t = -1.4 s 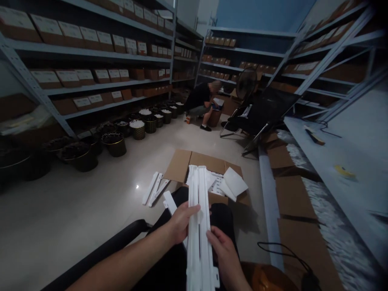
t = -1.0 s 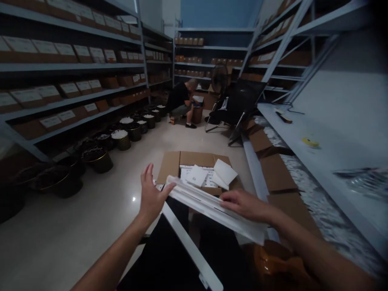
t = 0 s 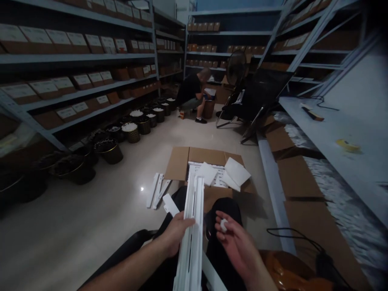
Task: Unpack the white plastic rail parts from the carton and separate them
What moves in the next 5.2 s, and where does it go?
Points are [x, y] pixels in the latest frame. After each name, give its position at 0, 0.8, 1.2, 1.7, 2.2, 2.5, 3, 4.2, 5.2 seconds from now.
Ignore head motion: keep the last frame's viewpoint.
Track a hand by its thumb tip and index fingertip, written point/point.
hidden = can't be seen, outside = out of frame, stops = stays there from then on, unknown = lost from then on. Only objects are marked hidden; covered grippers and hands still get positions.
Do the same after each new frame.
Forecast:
long white hinged plastic case: [193, 225] [190, 219] [190, 219] [191, 220] [192, 217] [191, 216] [190, 212] [189, 214] [191, 219]
small white foam block: [224, 224] [207, 209] [205, 208] [204, 203] [200, 201] [198, 199] [195, 198] [193, 198] [197, 201]
small white foam block: [223, 229] hidden hidden hidden hidden [210, 204] [210, 204] [207, 204] hidden
left hand: [197, 220]/[199, 218] [191, 215]/[195, 209] [192, 217]/[196, 209] [192, 218]/[196, 211] [192, 213]/[197, 206] [192, 210]/[195, 203] [192, 203]/[193, 199] [191, 197]/[194, 198] [194, 214]/[197, 209]
right hand: [225, 220]/[221, 214] [209, 210]/[208, 203] [207, 209]/[207, 199] [206, 204]/[208, 203] unknown

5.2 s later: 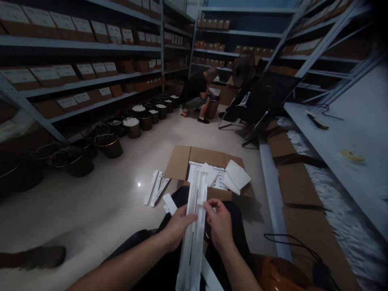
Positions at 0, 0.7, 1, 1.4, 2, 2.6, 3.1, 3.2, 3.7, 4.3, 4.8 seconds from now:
long white hinged plastic case: [195, 222] [194, 207] [194, 208] [195, 210] [196, 213] [196, 209] [199, 206] [199, 205] [199, 204] [198, 206] [197, 209]
small white foam block: [202, 204] [196, 183] [196, 185] [197, 186] [200, 188] [200, 185] [203, 182] [204, 181] [204, 180] [203, 182] [203, 187]
small white foam block: hidden [228, 219] [229, 222] [225, 222] [219, 221] [217, 222] [209, 217] [207, 216] [204, 214] stops
left hand: [199, 217]/[202, 212] [198, 230]/[202, 220] [197, 230]/[200, 219] [197, 233]/[203, 219] [197, 236]/[204, 224] [198, 235]/[203, 222] [196, 235]/[204, 218] [196, 233]/[204, 216] [198, 230]/[204, 215] [201, 220]/[202, 218] [201, 218]/[204, 218]
right hand: [206, 202]/[208, 205] [230, 230]/[226, 206] [229, 223]/[227, 209] [227, 220]/[226, 211] [217, 225]/[217, 213] [218, 224]/[219, 218] [208, 218]/[211, 209] [207, 217]/[208, 213] [206, 216]/[207, 213] [207, 216]/[207, 216] [207, 215]/[203, 211]

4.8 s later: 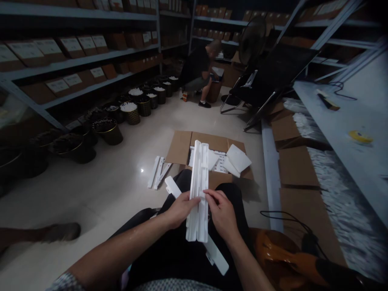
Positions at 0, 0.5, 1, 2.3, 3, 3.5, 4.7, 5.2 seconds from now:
left hand: [202, 197]/[206, 197] [203, 198]/[207, 199] [203, 198]/[206, 199] [201, 202]/[205, 198] [202, 198]/[203, 194] [203, 197]/[203, 193] [201, 199]/[201, 196] [203, 206]/[205, 203]
right hand: [208, 195]/[204, 191] [208, 195]/[204, 194] [206, 195]/[206, 198] [206, 201]/[203, 197] [208, 201]/[208, 199] [209, 199]/[207, 194] [204, 199]/[207, 201] [208, 175]/[208, 167]

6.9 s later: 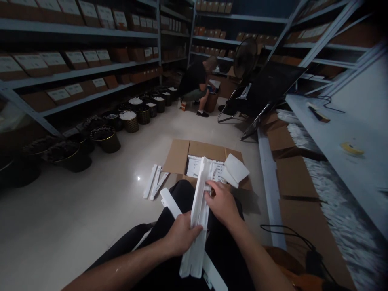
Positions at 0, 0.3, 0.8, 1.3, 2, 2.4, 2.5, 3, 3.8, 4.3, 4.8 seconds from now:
long white hinged plastic case: [199, 213] [200, 217] [199, 219] [201, 225] [202, 234] [202, 232] [203, 231] [201, 226] [201, 222] stops
small white foam block: [207, 188] [207, 190] [203, 193] [205, 198] [206, 208] [206, 206] stops
left hand: [201, 225]/[203, 222] [201, 229]/[204, 225] [200, 221]/[205, 216] [200, 229]/[208, 219] [202, 242]/[211, 230] [202, 240]/[210, 227] [202, 239]/[210, 226] [204, 223]/[207, 214] [206, 202]/[209, 206] stops
right hand: [209, 191]/[206, 184] [208, 191]/[207, 187] [205, 196]/[203, 188] [207, 200]/[206, 200] [209, 210]/[209, 210] [210, 211]/[209, 211] [210, 212]/[209, 209] [213, 208]/[210, 204] [211, 207]/[208, 202] [213, 205]/[211, 202] [213, 205]/[212, 202]

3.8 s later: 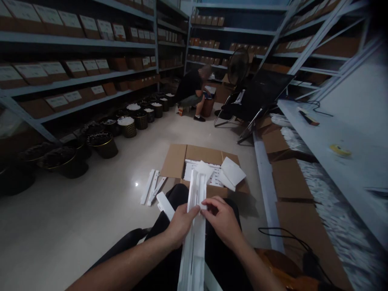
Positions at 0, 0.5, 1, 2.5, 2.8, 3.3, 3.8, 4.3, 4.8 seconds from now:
long white hinged plastic case: [195, 224] [195, 222] [195, 222] [195, 229] [193, 233] [192, 233] [188, 236] [189, 228] [184, 221]
small white foam block: [204, 207] [202, 206] [202, 207] [202, 207] [202, 208] [200, 206] [194, 204] [194, 200] hidden
left hand: [200, 204]/[203, 208] [201, 203]/[203, 208] [201, 205]/[203, 208] [197, 204]/[202, 212] [196, 204]/[203, 212] [196, 205]/[200, 209] [190, 202]/[191, 207] [191, 199]/[193, 203] [192, 200]/[188, 199]
right hand: [205, 209]/[202, 204] [206, 207]/[205, 204] [206, 207]/[206, 204] [202, 210]/[210, 192] [200, 209]/[209, 189] [203, 216]/[211, 195] [194, 253]/[193, 243] [196, 245]/[201, 226] [183, 245]/[188, 223]

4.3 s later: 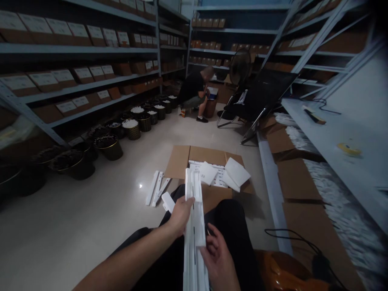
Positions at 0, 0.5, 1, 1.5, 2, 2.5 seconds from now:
long white hinged plastic case: [195, 226] [189, 219] [190, 206] [160, 175] [137, 213] [132, 215]
left hand: [196, 198]/[197, 203] [197, 200]/[192, 199] [189, 192]/[183, 187] [163, 181]/[162, 181] [144, 211]/[143, 214] [151, 186]/[148, 185]
right hand: [202, 243]/[206, 225] [189, 243]/[193, 222] [198, 221]/[193, 220] [184, 209]/[183, 200] unknown

